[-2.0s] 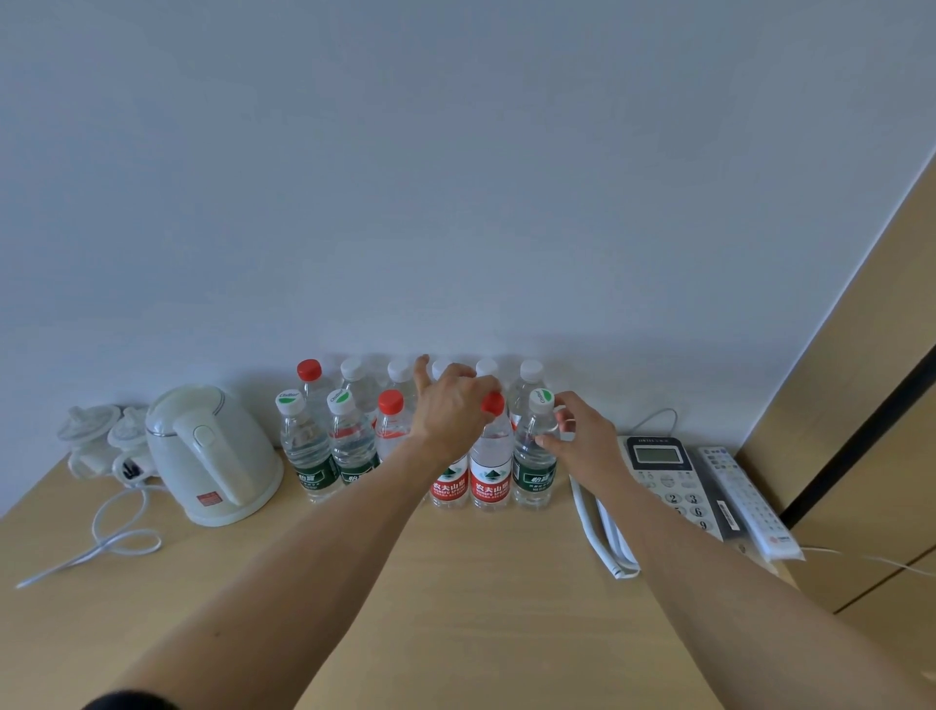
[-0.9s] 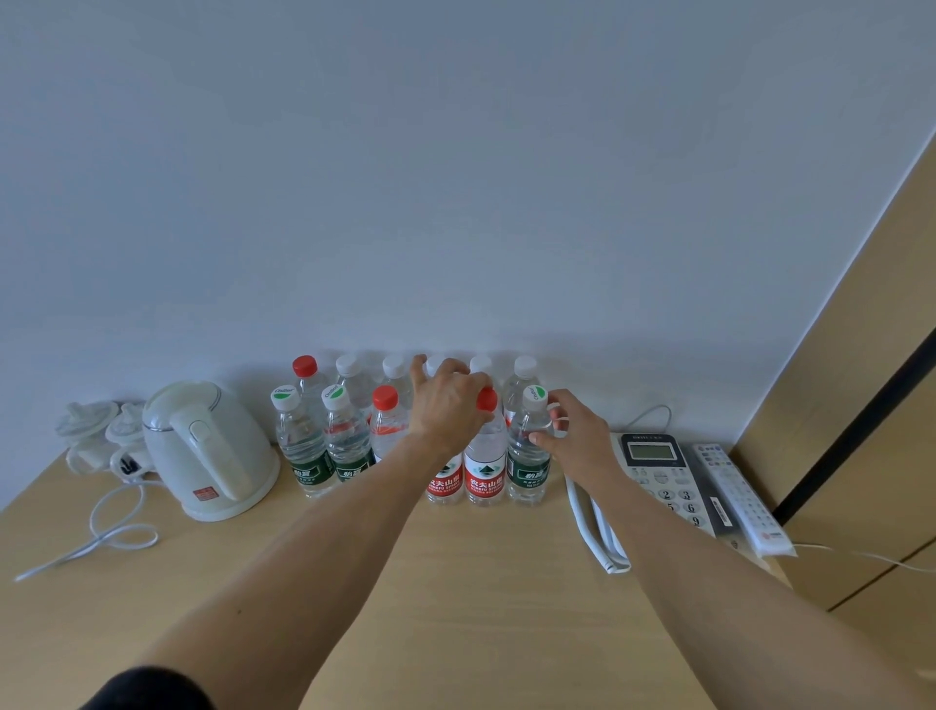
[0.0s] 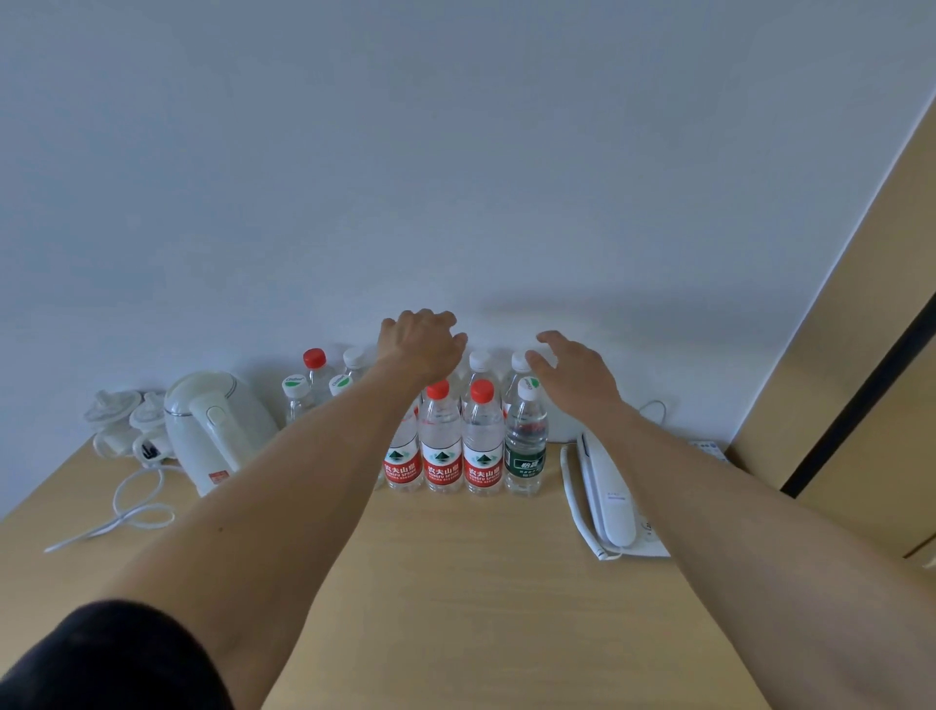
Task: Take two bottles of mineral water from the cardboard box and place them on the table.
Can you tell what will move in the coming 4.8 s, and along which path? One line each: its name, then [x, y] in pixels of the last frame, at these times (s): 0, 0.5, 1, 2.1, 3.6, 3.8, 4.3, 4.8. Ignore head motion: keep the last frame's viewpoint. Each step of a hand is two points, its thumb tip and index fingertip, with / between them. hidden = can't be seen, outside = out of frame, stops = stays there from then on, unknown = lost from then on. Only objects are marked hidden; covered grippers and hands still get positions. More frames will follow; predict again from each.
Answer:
left hand: [457, 328]/[446, 320] [545, 347]/[539, 333] [705, 561]/[710, 537] unknown
right hand: [533, 349]/[540, 335] [597, 368]/[613, 350] [759, 658]/[799, 621] unknown

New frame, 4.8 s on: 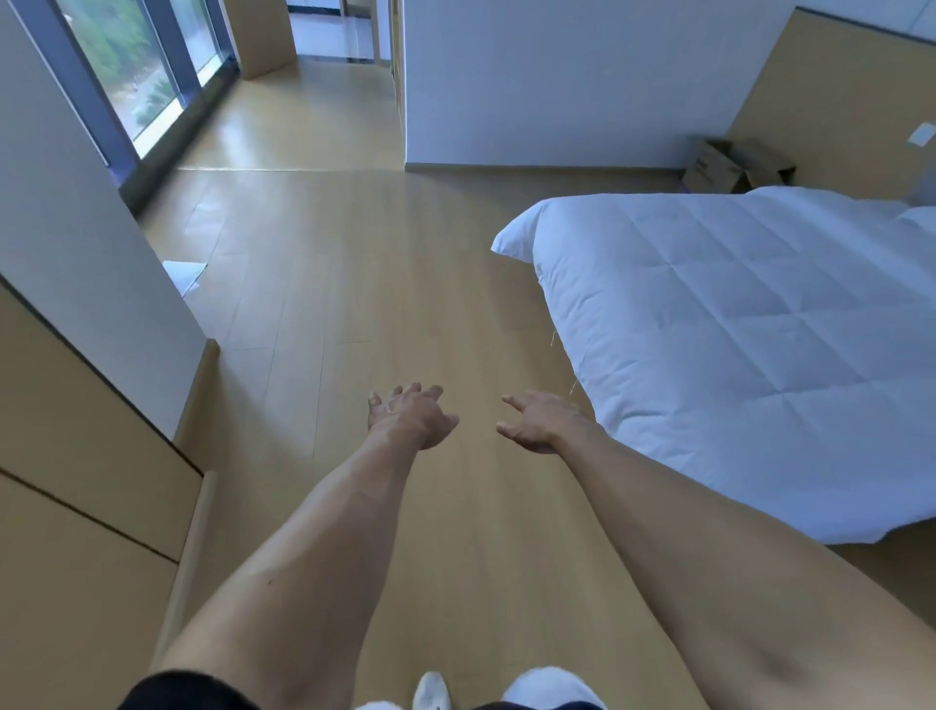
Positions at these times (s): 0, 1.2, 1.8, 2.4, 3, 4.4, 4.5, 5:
left hand: [455, 411]/[437, 385] [401, 185]/[395, 183] [416, 126]/[416, 128] [447, 95]/[447, 96] [505, 82]/[508, 84] [640, 79]/[645, 81] [650, 79]/[654, 82] [692, 75]/[696, 80]
right hand: [497, 421]/[505, 392] [423, 195]/[433, 193] [427, 131]/[438, 132] [456, 105]/[463, 110] [515, 87]/[524, 88] [645, 88]/[655, 92] [654, 88]/[664, 92] [698, 83]/[707, 87]

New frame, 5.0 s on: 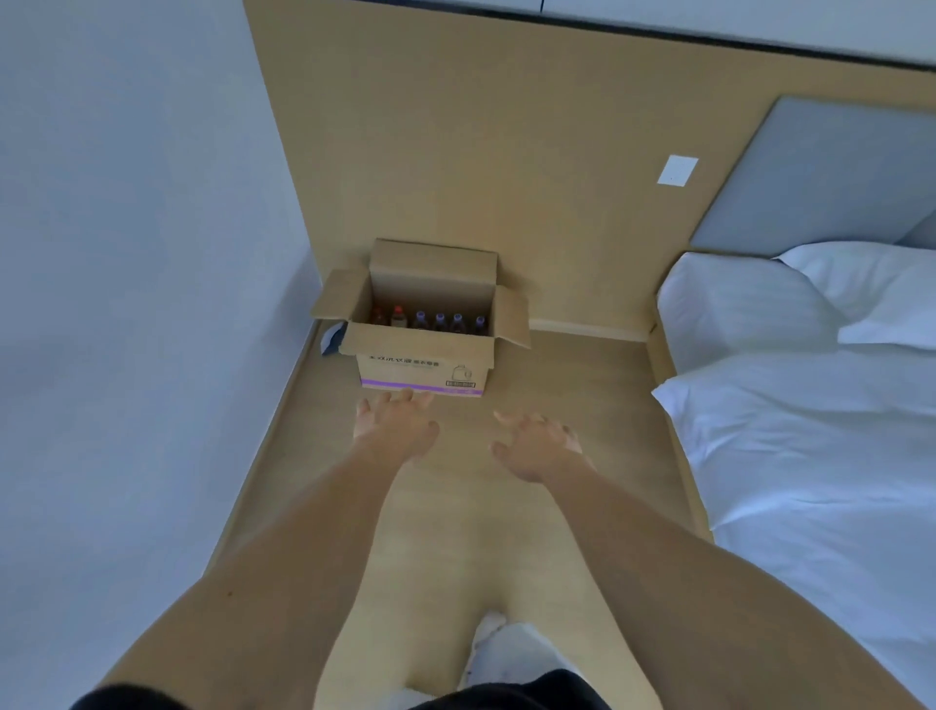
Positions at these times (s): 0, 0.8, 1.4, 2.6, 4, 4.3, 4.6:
Ganten water bottle with blue cap: [421, 322] [421, 322] [421, 322] [422, 323] [416, 313] [417, 293] [419, 262]
Ganten water bottle with blue cap: [440, 324] [440, 324] [440, 324] [434, 326] [433, 321] [438, 301] [443, 272]
left hand: [426, 421]/[425, 402] [411, 262]/[409, 255] [420, 263]/[418, 256] [420, 333]/[423, 320] [417, 318]/[419, 313] [420, 288]/[418, 294] [423, 258]/[425, 263]
right hand: [491, 443]/[499, 409] [456, 268]/[462, 262] [449, 266]/[459, 265] [438, 333]/[434, 321] [431, 323]/[434, 317] [438, 292]/[436, 298] [443, 258]/[439, 271]

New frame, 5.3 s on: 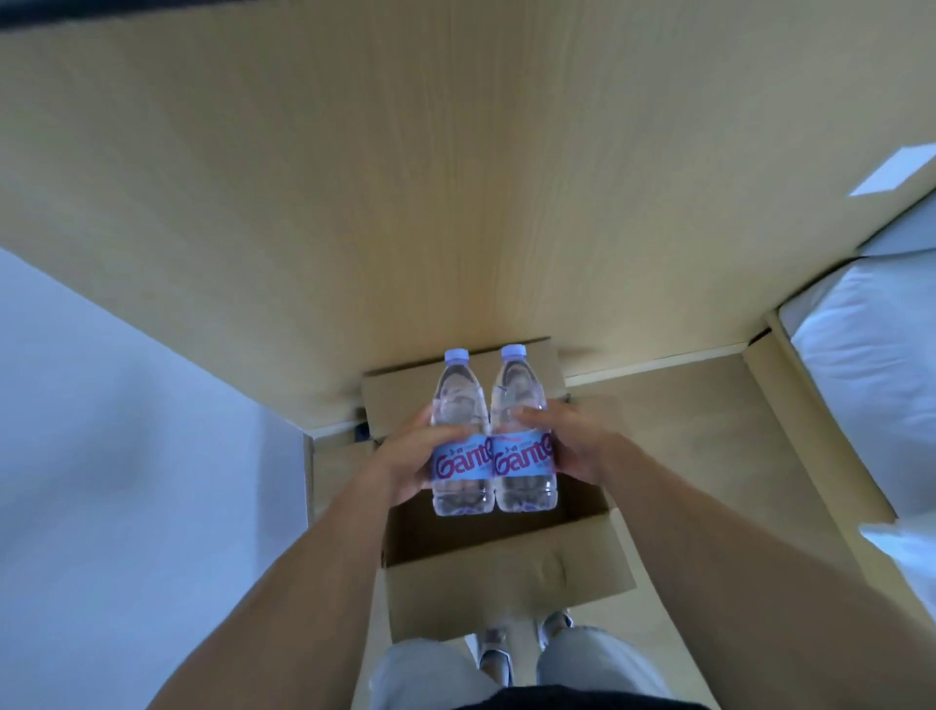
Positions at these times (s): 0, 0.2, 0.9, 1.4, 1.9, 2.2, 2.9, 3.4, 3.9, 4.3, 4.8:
Ganten water bottle with blue cap: [461, 438] [467, 416] [752, 499] outside hidden hidden hidden hidden hidden hidden hidden
Ganten water bottle with blue cap: [521, 435] [531, 426] [830, 561] outside hidden hidden hidden hidden hidden hidden hidden
left hand: [479, 437]/[473, 410] [489, 415]/[473, 391] [789, 516]/[766, 477] outside unknown
right hand: [506, 418]/[504, 420] [518, 410]/[517, 412] [845, 549]/[799, 536] outside unknown

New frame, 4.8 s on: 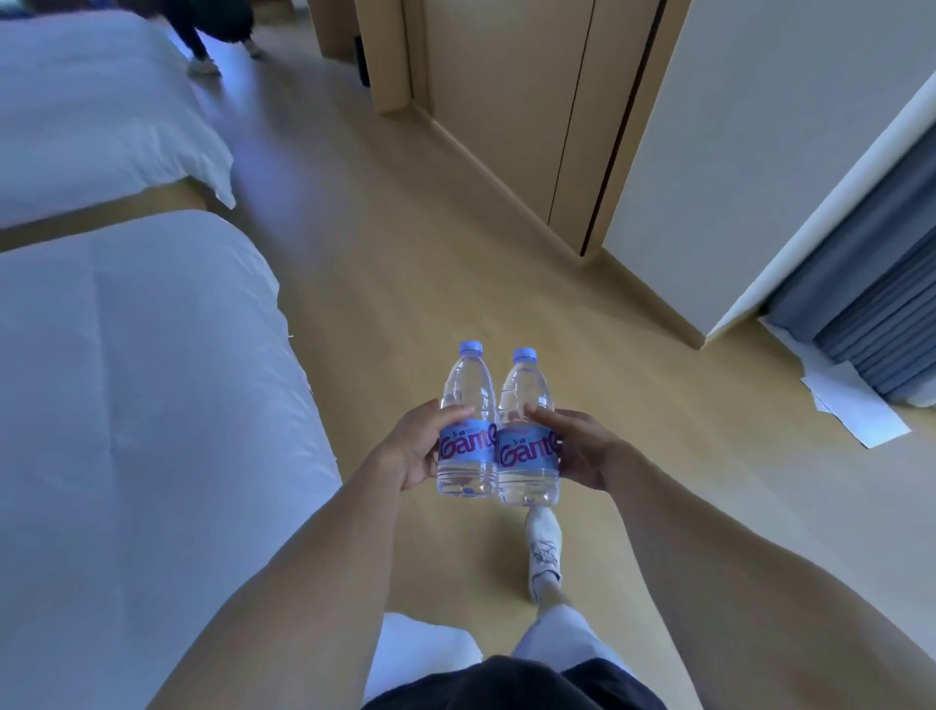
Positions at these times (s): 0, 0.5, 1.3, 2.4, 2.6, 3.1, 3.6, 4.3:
Ganten water bottle with blue cap: [467, 425] [478, 292] [381, 164] [319, 50] [312, 45] [283, 20] [264, 11] outside
Ganten water bottle with blue cap: [526, 432] [524, 289] [416, 164] [348, 57] [340, 50] [304, 16] [286, 14] outside
left hand: [475, 413]/[475, 411] [486, 279]/[479, 282] [385, 151]/[386, 166] [321, 36]/[318, 52] [315, 34]/[312, 46] [284, 10]/[284, 20] [264, 4]/[265, 11] outside
right hand: [524, 410]/[515, 422] [519, 268]/[512, 288] [408, 145]/[410, 172] [341, 45]/[342, 61] [332, 38]/[335, 54] [297, 0]/[302, 24] [280, 3]/[284, 21] outside

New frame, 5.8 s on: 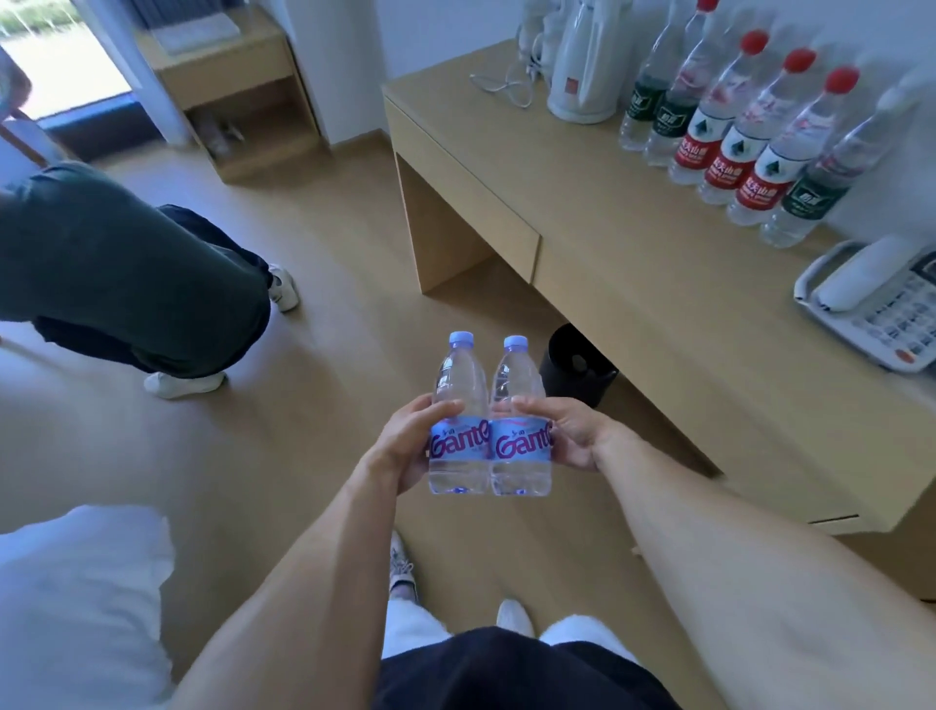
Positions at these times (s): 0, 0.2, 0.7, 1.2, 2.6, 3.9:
Ganten water bottle with blue cap: [459, 419] [448, 361] [480, 244] [555, 160] [588, 112] [620, 90]
Ganten water bottle with blue cap: [519, 422] [504, 371] [520, 260] [591, 172] [621, 124] [622, 123]
left hand: [462, 411]/[463, 405] [451, 353]/[453, 350] [480, 234]/[490, 241] [555, 152]/[570, 153] [574, 125]/[604, 96] [619, 90]/[626, 75]
right hand: [510, 407]/[495, 414] [491, 354]/[487, 365] [510, 238]/[514, 250] [582, 156]/[582, 164] [608, 129]/[652, 103] [618, 119]/[653, 106]

